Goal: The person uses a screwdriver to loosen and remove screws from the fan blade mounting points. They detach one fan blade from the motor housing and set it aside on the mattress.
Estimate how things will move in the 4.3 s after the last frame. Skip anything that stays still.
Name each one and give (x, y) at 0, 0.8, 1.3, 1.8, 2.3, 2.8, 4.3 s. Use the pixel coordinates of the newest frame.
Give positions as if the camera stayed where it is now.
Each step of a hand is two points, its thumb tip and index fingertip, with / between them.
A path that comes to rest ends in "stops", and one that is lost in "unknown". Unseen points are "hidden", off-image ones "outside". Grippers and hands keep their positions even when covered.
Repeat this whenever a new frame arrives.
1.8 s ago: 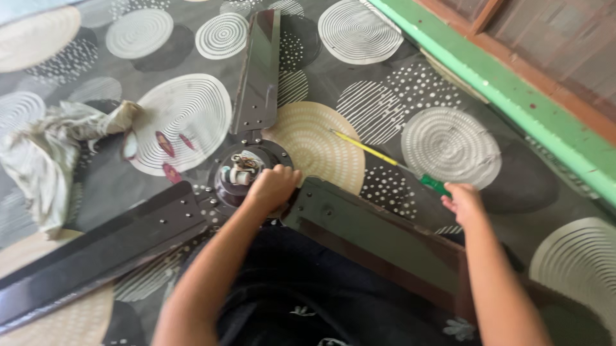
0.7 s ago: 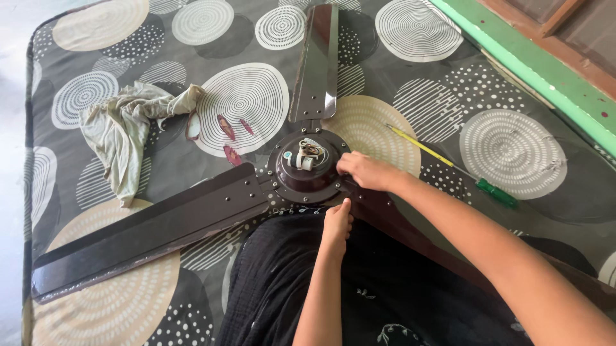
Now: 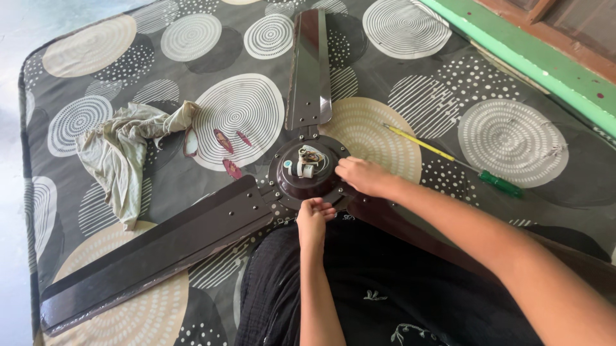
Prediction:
left hand: (316, 207)/(321, 201) (325, 198)/(323, 197) (322, 198)/(323, 197) (323, 197)/(323, 197) (320, 196)/(320, 195) (316, 194)/(317, 195) (297, 196)/(317, 189)
right hand: (347, 181)/(344, 177) (347, 180)/(345, 173) (342, 182)/(337, 171) (346, 177)/(339, 175) (341, 169)/(343, 165) (414, 158)/(418, 155) (490, 185)/(495, 174)

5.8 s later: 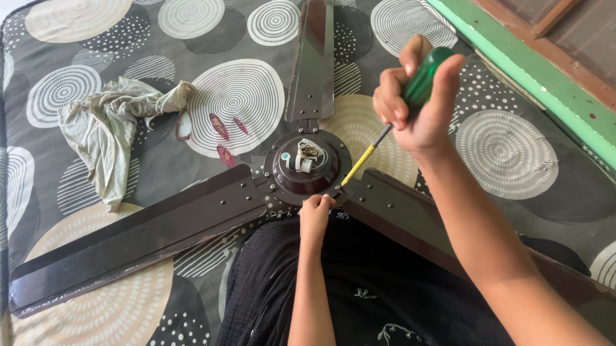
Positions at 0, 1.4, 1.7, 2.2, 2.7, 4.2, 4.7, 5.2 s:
green-handled screwdriver with yellow shaft: (390, 127) (382, 115) (382, 115) (378, 114) (379, 115) (348, 86) (359, 96) (340, 93)
left hand: (327, 194)/(332, 201) (319, 195)/(326, 196) (320, 195)/(327, 196) (320, 194)/(326, 195) (320, 193)/(327, 195) (333, 191)/(333, 182) (333, 192)/(335, 180) (333, 187)/(334, 176)
right hand: (464, 62)/(409, 80) (419, 37)/(414, 53) (415, 39)/(409, 56) (406, 44)/(402, 56) (418, 48)/(409, 60) (319, 42)/(334, 41) (344, 42)/(354, 50) (349, 30)/(317, 67)

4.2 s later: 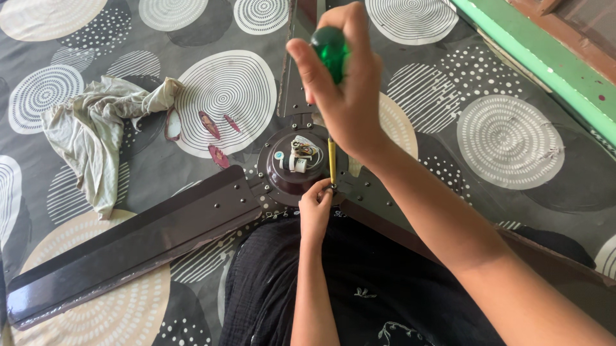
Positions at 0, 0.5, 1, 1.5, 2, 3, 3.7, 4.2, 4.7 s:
green-handled screwdriver with yellow shaft: (330, 106) (345, 116) (326, 108) (336, 86) (367, 106) (348, 106) (349, 98) (335, 106) (336, 91)
left hand: (331, 190)/(331, 180) (330, 191)/(332, 178) (330, 186)/(331, 175) (288, 182)/(295, 175) (299, 186)/(306, 182) (301, 187)/(309, 183) (305, 185)/(314, 181) (303, 185)/(312, 180) (318, 179)/(323, 165)
right hand: (300, 46)/(317, 42) (328, 45)/(341, 51) (335, 26)/(302, 68) outside/(314, 26) (424, 15)/(385, 34) (370, 19)/(343, 44) (379, 16)/(341, 50) (314, 43)/(308, 58) (343, 15)/(318, 42)

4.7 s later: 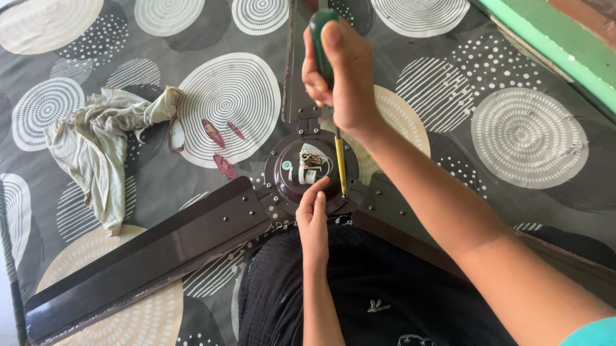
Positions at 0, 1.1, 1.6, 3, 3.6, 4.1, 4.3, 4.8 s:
green-handled screwdriver with yellow shaft: (334, 111) (319, 132) (316, 144) (370, 120) (351, 123) (322, 134) (344, 126) (339, 112)
left hand: (322, 192)/(326, 177) (331, 193)/(331, 177) (340, 192)/(341, 185) (363, 187)/(356, 184) (361, 186)/(353, 185) (354, 189)/(343, 193) (356, 187)/(347, 190) (344, 187)/(347, 177)
right hand: (337, 30)/(311, 57) (315, 53)/(302, 120) (293, 155)/(306, 152) (378, 132)/(367, 153) (371, 142)/(351, 133) (271, 103)/(271, 80) (322, 12)/(335, 65) (320, 0)/(337, 49)

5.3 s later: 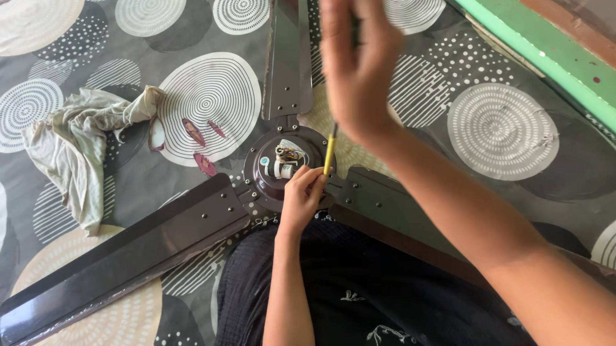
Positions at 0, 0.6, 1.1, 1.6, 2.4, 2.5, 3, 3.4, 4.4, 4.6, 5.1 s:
green-handled screwdriver with yellow shaft: (340, 106) (297, 105) (326, 98) (327, 103) (266, 131) (263, 124) (316, 94) (317, 91) (312, 115) (312, 118) (303, 111)
left hand: (326, 177)/(330, 168) (320, 172)/(323, 167) (324, 172)/(321, 163) (325, 176)/(325, 164) (313, 135)/(310, 134) (309, 133)/(311, 136) (328, 100)/(322, 128) (331, 103)/(319, 133) (330, 210)/(337, 210) (329, 210)/(330, 207) (288, 201)/(289, 193)
right hand: (333, 12)/(322, 23) (250, 9)/(260, 41) outside/(318, 26) outside/(316, 34) (181, 51)/(207, 67) (180, 53)/(200, 70) outside/(298, 17) outside/(303, 15) (298, 6)/(299, 39) (288, 16)/(291, 30) (275, 6)/(281, 35)

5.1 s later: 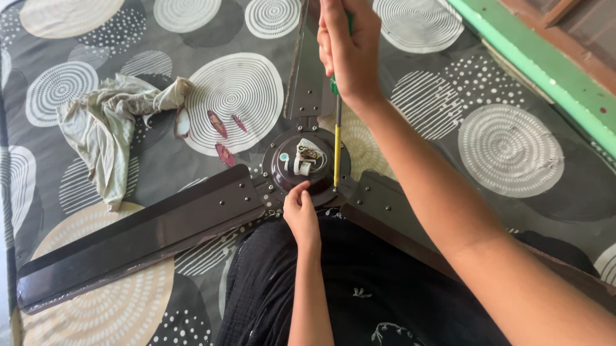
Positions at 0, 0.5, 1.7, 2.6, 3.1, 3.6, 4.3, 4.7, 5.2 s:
green-handled screwdriver with yellow shaft: (339, 100) (375, 98) (422, 253) (405, 112) (409, 114) (415, 117) (406, 120) (403, 117) (369, 109)
left hand: (304, 192)/(305, 184) (323, 198)/(323, 197) (379, 202)/(385, 216) (329, 190)/(331, 184) (328, 190)/(331, 185) (328, 188)/(331, 184) (327, 189)/(331, 187) (321, 185)/(328, 188) (296, 138)/(301, 136)
right hand: (329, 1)/(328, 29) (404, 2)/(391, 45) (391, 210)/(384, 188) (375, 112)/(373, 142) (381, 114)/(374, 147) (387, 114)/(377, 145) (378, 119)/(372, 148) (378, 116)/(372, 145) (345, 119)/(344, 142)

